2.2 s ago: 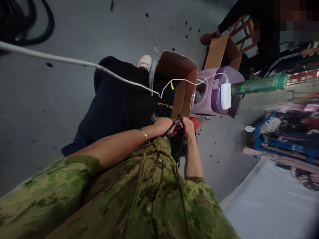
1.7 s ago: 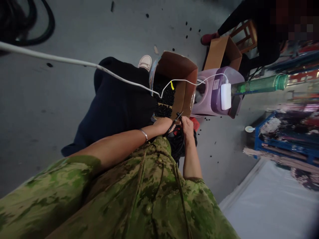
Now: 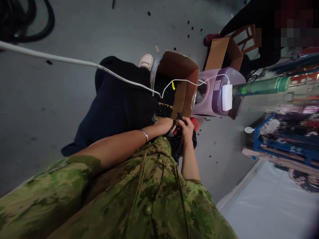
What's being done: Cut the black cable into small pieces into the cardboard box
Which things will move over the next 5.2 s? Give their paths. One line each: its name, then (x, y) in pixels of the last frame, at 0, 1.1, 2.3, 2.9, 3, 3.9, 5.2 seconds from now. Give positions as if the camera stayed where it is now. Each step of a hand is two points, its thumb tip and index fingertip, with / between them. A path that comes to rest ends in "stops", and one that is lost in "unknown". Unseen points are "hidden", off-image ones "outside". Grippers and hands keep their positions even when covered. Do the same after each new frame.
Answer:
right hand: (179, 120)/(180, 119) (183, 119)/(181, 120) (176, 122)/(174, 122) (177, 122)/(177, 120) (177, 122)/(177, 120) (181, 121)/(180, 118) (178, 122)/(177, 124)

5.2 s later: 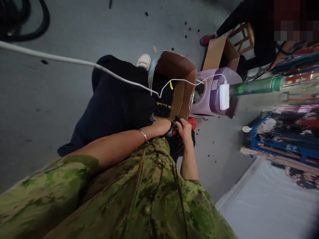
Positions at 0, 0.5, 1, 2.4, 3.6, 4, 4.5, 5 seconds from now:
right hand: (176, 121)/(175, 123) (178, 122)/(176, 122) (177, 121)/(177, 121) (179, 122)/(177, 121) (178, 120)/(176, 121) (177, 119)/(176, 117) (176, 120)/(178, 119) (178, 118)/(180, 119)

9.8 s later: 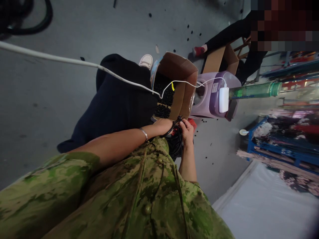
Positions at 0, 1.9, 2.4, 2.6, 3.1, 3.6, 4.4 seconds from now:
coiled black cable: (175, 145) (176, 144) (176, 145) (176, 145) (176, 144) (178, 144) (189, 147)

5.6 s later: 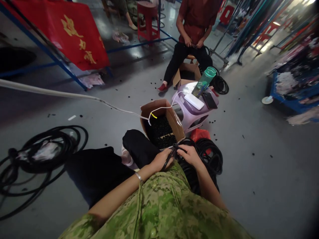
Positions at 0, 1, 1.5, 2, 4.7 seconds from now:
black scissors: (173, 152) (158, 144) (163, 145) hidden (193, 144)
coiled black cable: (204, 161) (199, 158) (200, 155) (201, 154) (191, 148)
left hand: (172, 158)/(174, 156) (164, 136)/(163, 141) (167, 135)/(170, 143) unknown
right hand: (177, 150)/(174, 149) (164, 152)/(162, 147) (168, 149)/(166, 142) (175, 149)/(172, 142) (187, 145)/(191, 139)

